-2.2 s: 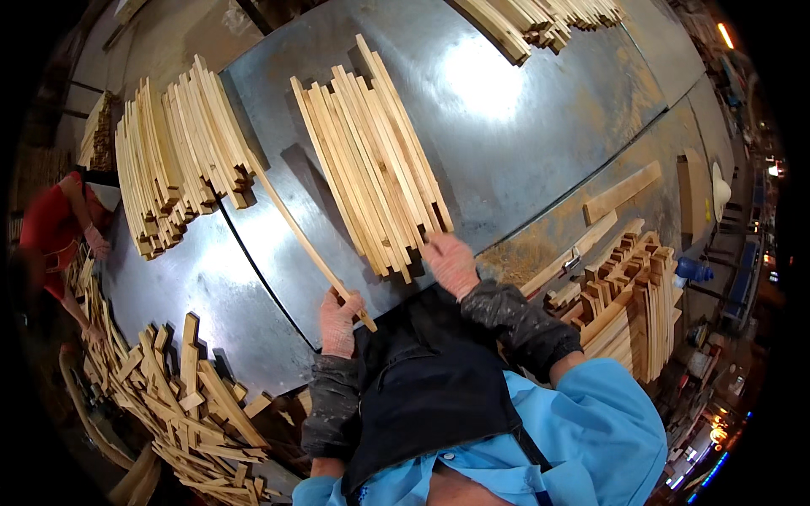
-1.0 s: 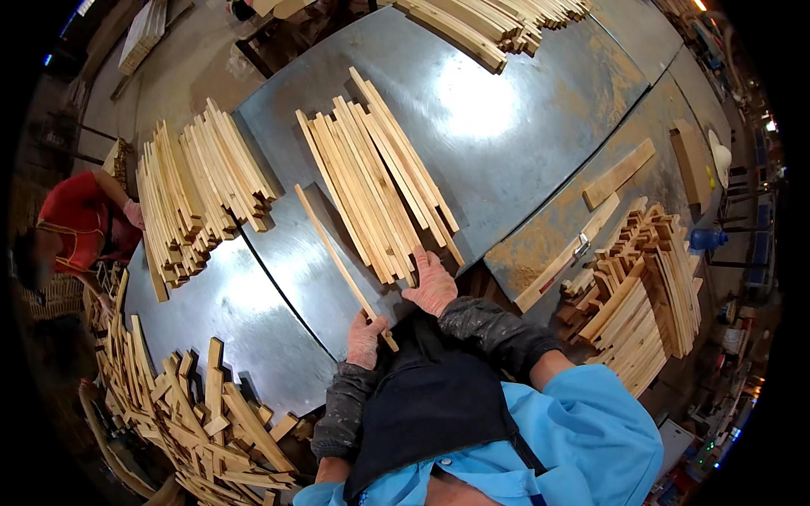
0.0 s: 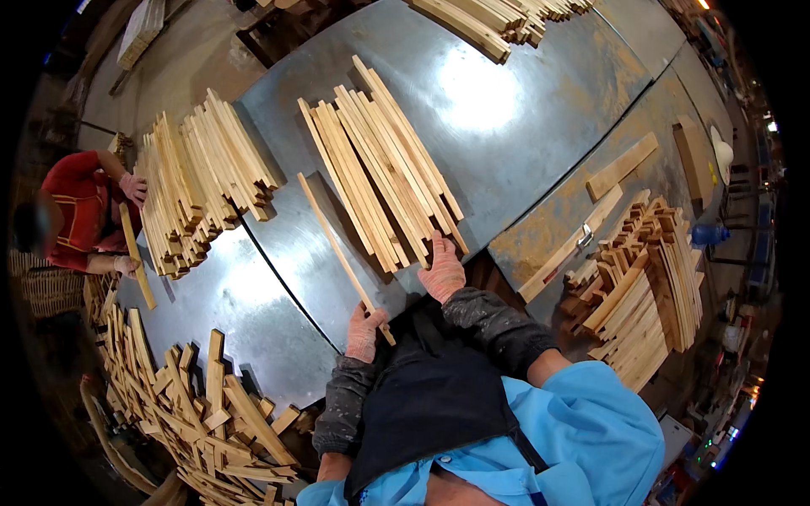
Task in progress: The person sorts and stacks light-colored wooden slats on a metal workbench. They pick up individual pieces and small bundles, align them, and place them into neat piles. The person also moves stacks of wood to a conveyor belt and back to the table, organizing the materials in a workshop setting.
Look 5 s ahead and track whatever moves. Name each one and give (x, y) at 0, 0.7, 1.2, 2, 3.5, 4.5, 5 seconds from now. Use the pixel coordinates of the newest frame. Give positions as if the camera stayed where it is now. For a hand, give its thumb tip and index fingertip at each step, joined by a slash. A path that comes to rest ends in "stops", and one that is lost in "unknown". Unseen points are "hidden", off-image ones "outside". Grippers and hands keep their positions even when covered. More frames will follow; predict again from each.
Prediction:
small bundle of wooden slats: (348, 188) (348, 188) (348, 188) (358, 221) (329, 260) (325, 254) (325, 254)
left hand: (381, 310)/(378, 302) (380, 316)/(376, 307) (378, 319)/(374, 309) (413, 276)/(408, 264) (367, 299)/(333, 295) (392, 263)/(368, 260) (398, 276)/(383, 267)
right hand: (421, 268)/(439, 231) (424, 278)/(438, 240) (420, 261)/(434, 222) (445, 259)/(441, 243) (386, 310)/(391, 287) (422, 244)/(426, 220) (413, 255)/(421, 235)

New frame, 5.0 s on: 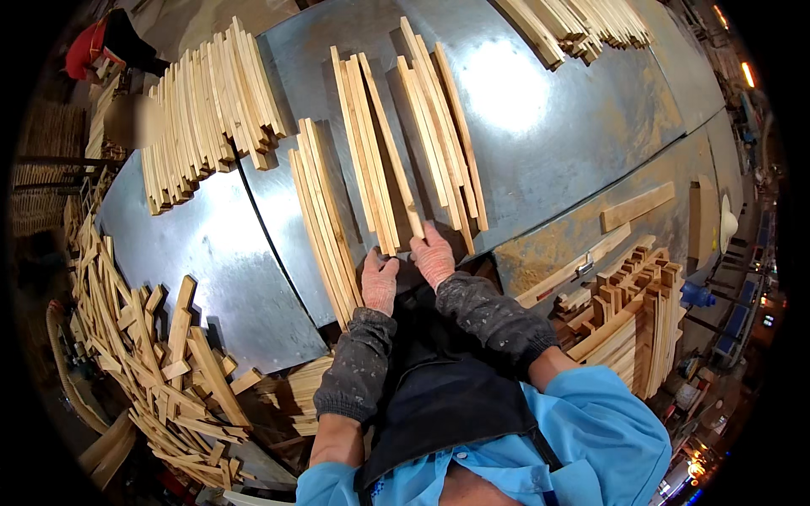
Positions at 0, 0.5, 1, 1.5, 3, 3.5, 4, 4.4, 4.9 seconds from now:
small bundle of wooden slats: (324, 225) (324, 225) (324, 225) (324, 225) (264, 341) (239, 446) (170, 444) stops
left hand: (395, 259)/(379, 246) (395, 261)/(376, 247) (398, 266)/(380, 244) (417, 235)/(400, 218) (313, 371)/(289, 359) (246, 443)/(240, 432) (214, 400)/(212, 389) (294, 331)/(306, 316) (341, 285)/(351, 287)
right hand: (414, 240)/(425, 221) (388, 235)/(405, 217) (391, 237)/(402, 217) (417, 309)/(419, 271) (351, 260)/(346, 239) (342, 330)/(337, 311) (344, 340)/(342, 326) (361, 319)/(357, 297) (408, 269)/(406, 258)

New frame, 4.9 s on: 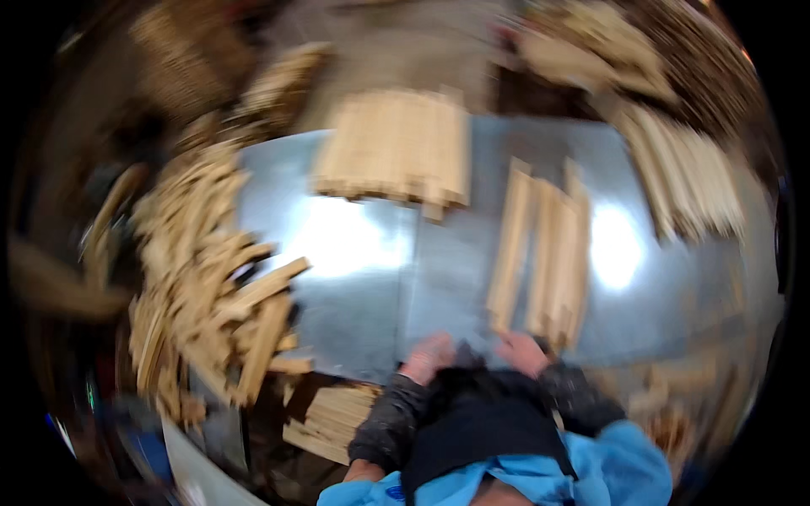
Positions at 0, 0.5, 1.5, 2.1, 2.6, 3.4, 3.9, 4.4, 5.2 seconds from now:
bundle of light wooden slats: (544, 256) (544, 256) (541, 241) (518, 242) (525, 235) (490, 269) (486, 287) (369, 295) outside
left hand: (440, 335)/(445, 342) (495, 282)/(467, 263) (518, 273)/(496, 241) (501, 263)/(487, 254) (517, 271)/(491, 245) (465, 341)/(436, 304) (464, 348)/(445, 316) (405, 381)/(383, 357) outside
right hand: (498, 347)/(499, 339) (578, 285)/(592, 277) (551, 273)/(577, 260) (538, 257)/(546, 249) (532, 258)/(534, 252) (485, 325)/(499, 291) (489, 330)/(494, 296) (415, 351)/(405, 327) outside

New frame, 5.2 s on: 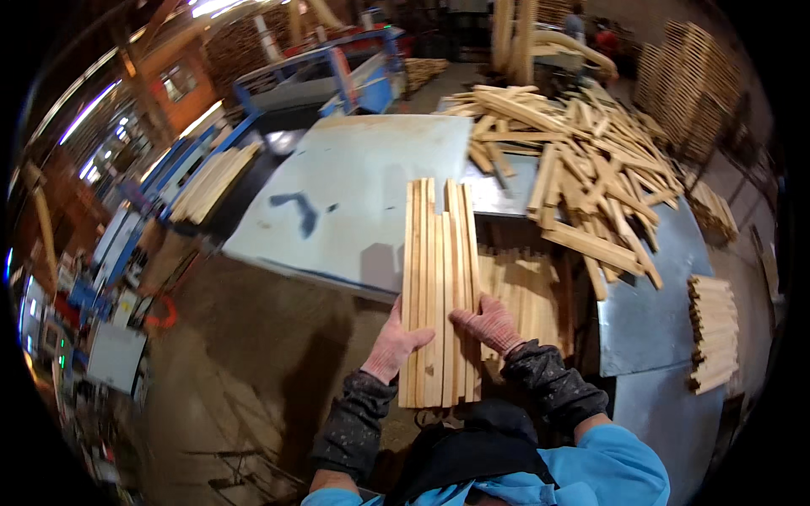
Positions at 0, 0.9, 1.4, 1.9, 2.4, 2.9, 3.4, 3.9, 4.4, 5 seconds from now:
bundle of light wooden slats: (439, 293) (315, 220) (269, 199) (228, 193) (225, 194) (221, 194) stops
left hand: (432, 334)/(417, 297) (311, 236)/(309, 231) (264, 208)/(264, 206) (226, 209)/(223, 197) (223, 211)/(221, 200) (214, 206)/(216, 198) (197, 232)/(201, 216) (198, 234)/(204, 214) (194, 223)/(201, 211) (191, 207)/(197, 206)
right hand: (451, 316)/(464, 305) (323, 230)/(340, 228) (281, 204)/(291, 206) (239, 199)/(248, 202) (231, 198)/(243, 201) (227, 206)/(243, 201) (224, 220)/(240, 212) (206, 234)/(219, 211) (210, 233)/(221, 212) (222, 228)/(231, 210)

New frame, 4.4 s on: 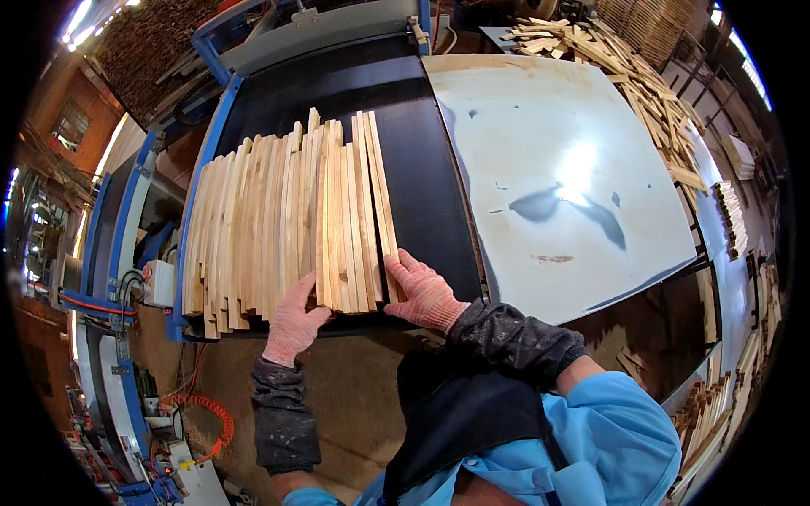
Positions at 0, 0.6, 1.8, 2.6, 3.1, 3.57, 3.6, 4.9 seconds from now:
thin bunch of wooden slats: (381, 202) (406, 197) (412, 215) (386, 209) (590, 246) (648, 304) (649, 308) (636, 237)
left hand: (331, 310)/(316, 275) (312, 283)/(312, 270) (432, 278)/(418, 265) (414, 339)/(393, 303) (559, 332)/(555, 290) (619, 346)/(623, 317) (618, 345)/(624, 318) (639, 231)/(635, 239)
right hand: (391, 308)/(390, 256) (429, 286)/(430, 244) (430, 231)/(429, 220) (402, 257)/(409, 227) (586, 258)/(582, 240) (643, 301)/(640, 292) (644, 304)/(642, 296) (676, 251)/(674, 248)

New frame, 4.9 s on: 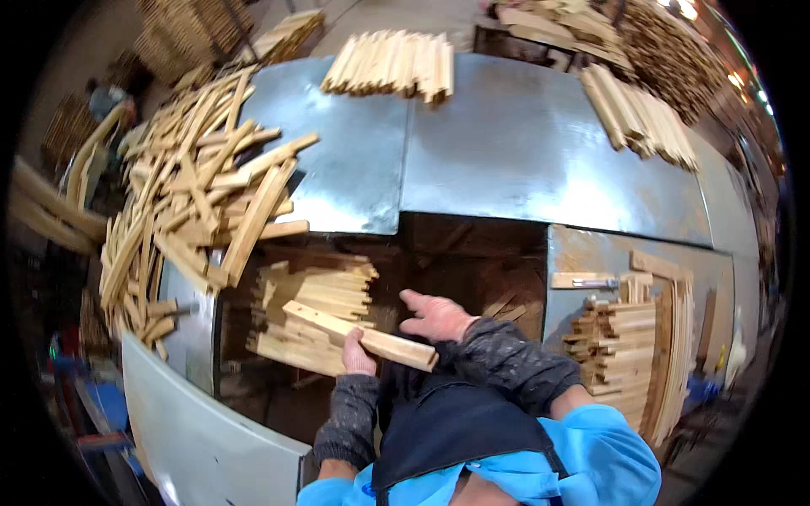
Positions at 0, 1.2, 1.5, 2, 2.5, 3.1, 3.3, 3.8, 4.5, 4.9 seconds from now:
large stack of wooden slats: (620, 111) (620, 111) (620, 111) (620, 111) (620, 111) (620, 111) (620, 111) (620, 111) (606, 109) (593, 108)
left hand: (354, 330)/(363, 329) (318, 287)/(321, 291) (345, 291)/(353, 300) (431, 213)/(431, 219) (498, 174)/(493, 180) (542, 165)/(537, 163) (558, 156)/(554, 154) (581, 122)/(567, 121) (569, 106)/(563, 106) (568, 111)/(556, 100)
right hand: (404, 328)/(405, 295) (442, 301)/(456, 296) (445, 276)/(458, 271) (499, 207)/(507, 210) (557, 194)/(562, 198) (628, 173)/(640, 182) (638, 162)/(651, 169) (641, 153)/(654, 157) (632, 144)/(631, 151) (622, 125)/(630, 134)

